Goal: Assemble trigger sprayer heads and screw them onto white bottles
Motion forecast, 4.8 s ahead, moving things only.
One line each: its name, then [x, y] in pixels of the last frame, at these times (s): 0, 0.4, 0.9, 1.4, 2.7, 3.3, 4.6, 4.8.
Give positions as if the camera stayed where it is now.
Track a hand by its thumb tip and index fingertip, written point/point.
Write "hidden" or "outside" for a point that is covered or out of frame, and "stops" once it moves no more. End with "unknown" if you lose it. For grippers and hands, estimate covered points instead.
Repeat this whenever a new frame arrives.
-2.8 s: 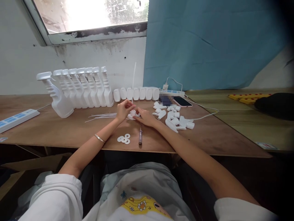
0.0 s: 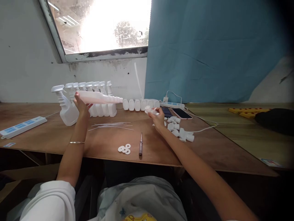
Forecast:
thin white dip tube: [139, 84] [125, 104] [126, 107] [129, 105] hidden hidden hidden hidden
white plastic bottle: [94, 98] [90, 105] [89, 106] [92, 105] [121, 111] [122, 111] [123, 113] [122, 111]
left hand: [79, 94]/[80, 95] [71, 107]/[79, 107] [73, 107]/[79, 107] [76, 105]/[81, 104] [108, 111]/[109, 110] [106, 107]/[108, 109] [115, 118]/[112, 110] [111, 112]/[109, 110]
right hand: [150, 113]/[152, 110] [149, 117]/[149, 113] [149, 118]/[149, 113] [149, 116]/[150, 111] [144, 115]/[147, 112] [145, 113]/[145, 114] [146, 112]/[146, 113] [145, 111]/[144, 117]

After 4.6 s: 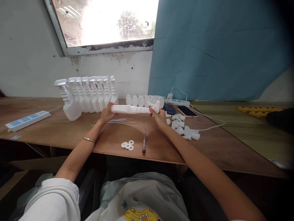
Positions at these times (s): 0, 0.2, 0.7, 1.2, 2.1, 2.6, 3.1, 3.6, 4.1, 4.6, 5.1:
white trigger sprayer head: [155, 108] [154, 111] [165, 107] [166, 106] [65, 83] [74, 83] [67, 83] stops
white plastic bottle: [127, 109] [125, 107] [133, 111] [137, 112] [73, 109] [79, 107] [75, 106] [77, 109] stops
white trigger sprayer head: hidden hidden hidden hidden [163, 113] [163, 113] [163, 113] [163, 113] [162, 113] [143, 115] [139, 120]
white ring gasket: [131, 142] [131, 142] [131, 142] [131, 142] [131, 142] [131, 142] [131, 142] [131, 142] [131, 142] [132, 140] [137, 118]
left hand: [118, 114]/[115, 106] [114, 107]/[113, 105] [125, 115]/[123, 109] [128, 119]/[128, 110] [79, 116]/[71, 113] [82, 115]/[72, 111] [80, 114]/[69, 111] [106, 116]/[105, 113] [128, 141]/[131, 136] [133, 143]/[133, 138] [138, 119]/[135, 116]
right hand: [150, 108]/[150, 110] [150, 107]/[148, 114] [152, 107]/[152, 104] [151, 107]/[151, 102] [140, 120]/[140, 115] [139, 128]/[140, 123] [140, 126]/[141, 123] [144, 121]/[145, 118] [156, 120]/[157, 116] [144, 118]/[142, 114] [138, 121]/[137, 115]

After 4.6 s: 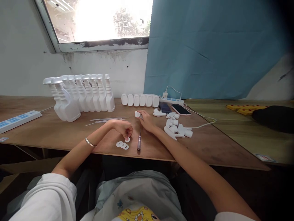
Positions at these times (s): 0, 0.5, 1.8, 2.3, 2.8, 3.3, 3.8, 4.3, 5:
white trigger sprayer head: [138, 114] [134, 119] [133, 117] [134, 116] [134, 117] [135, 116] [135, 117] [135, 116] [137, 115]
white ring gasket: [127, 139] [132, 117] [131, 117] [134, 114] [134, 115] [134, 115] [134, 114] [134, 114] [137, 112]
left hand: [128, 142]/[128, 138] [133, 118]/[130, 115] [134, 121]/[134, 116] [135, 120]/[133, 117] [136, 120]/[135, 116] [136, 120]/[134, 116] [136, 119]/[133, 116] [135, 118]/[132, 115] [129, 115]/[130, 112]
right hand: [139, 117]/[137, 113] [133, 121]/[133, 114] [134, 119]/[134, 119] [134, 119]/[136, 115] [134, 120]/[135, 114] [134, 119]/[135, 114] [135, 119]/[135, 114] [134, 119]/[135, 113] [139, 118]/[138, 109]

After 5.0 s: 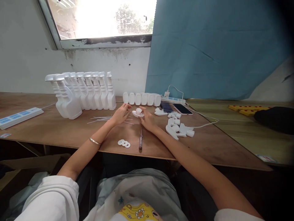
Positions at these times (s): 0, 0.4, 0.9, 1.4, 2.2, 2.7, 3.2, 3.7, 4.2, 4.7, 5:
white trigger sprayer head: [138, 113] [140, 111] [140, 112] [138, 112] [135, 117] [134, 118] [131, 120] stops
thin white dip tube: hidden hidden hidden [117, 102] [115, 95] [117, 96] [124, 91] [122, 90] [123, 91] [128, 91] [122, 93]
left hand: [130, 114]/[132, 110] [124, 128]/[125, 126] [122, 121]/[122, 121] [128, 108]/[127, 108] [128, 108]/[129, 108] [130, 110]/[131, 110] [132, 110]/[124, 101] [131, 109]/[130, 105] [132, 111]/[131, 106] [132, 116]/[132, 111] [131, 115]/[131, 114]
right hand: [140, 116]/[139, 108] [142, 115]/[142, 107] [142, 116]/[141, 107] [141, 117]/[140, 108] [140, 120]/[134, 113] [139, 121]/[133, 114] [134, 123]/[132, 116] stops

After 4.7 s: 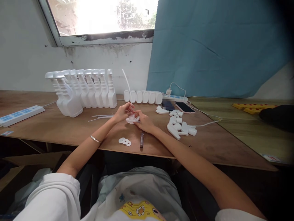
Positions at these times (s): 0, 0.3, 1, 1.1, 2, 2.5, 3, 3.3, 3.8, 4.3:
white trigger sprayer head: [132, 119] [132, 119] [132, 120] [132, 120] [137, 116] [137, 116] [143, 110] [147, 109] [145, 109] [152, 106]
thin white dip tube: [129, 88] [123, 91] [128, 92] [130, 93] [140, 100] [140, 90] [141, 82] [138, 85] [130, 90] [129, 97]
white plastic bottle: [127, 96] [127, 96] [127, 96] [127, 96] [127, 96] [127, 95] [109, 84] [93, 81] [90, 85] [95, 93]
left hand: [134, 114]/[134, 109] [133, 114]/[132, 112] [134, 114]/[133, 114] [133, 114]/[132, 114] [127, 108]/[127, 106] [127, 101]/[127, 90] [114, 91]/[103, 78] [72, 83]/[82, 81] [69, 88]/[81, 86] [74, 89]/[83, 89]
right hand: [135, 122]/[134, 114] [135, 122]/[134, 114] [135, 122]/[134, 113] [135, 122]/[134, 114] [138, 120]/[139, 114] [139, 119]/[139, 113] [144, 114]/[145, 107] [149, 112]/[148, 106] [147, 113]/[145, 107] [153, 110]/[152, 105]

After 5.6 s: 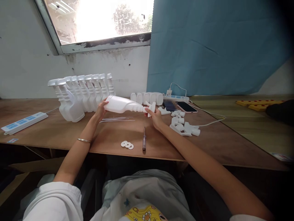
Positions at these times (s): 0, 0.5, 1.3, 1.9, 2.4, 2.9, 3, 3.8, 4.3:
white trigger sprayer head: [151, 109] [151, 108] [154, 106] [154, 108] [153, 105] [163, 104] [164, 104] [95, 71] [76, 83]
white plastic bottle: [120, 105] [120, 106] [125, 110] [125, 108] [124, 104] [132, 110] [134, 111] [91, 101] [80, 111]
left hand: [107, 102]/[110, 98] [104, 101]/[103, 103] [113, 113]/[113, 105] [115, 109]/[114, 104] [113, 107]/[112, 104] [124, 116]/[123, 110] [124, 117]/[123, 111] [97, 109]/[88, 105] [84, 115]/[73, 113]
right hand: [146, 108]/[147, 108] [146, 109]/[146, 109] [148, 109]/[148, 106] [149, 107]/[148, 111] [148, 105]/[148, 107] [153, 103]/[152, 105] [153, 103]/[153, 104] [143, 110]/[144, 107] [145, 109]/[145, 112]

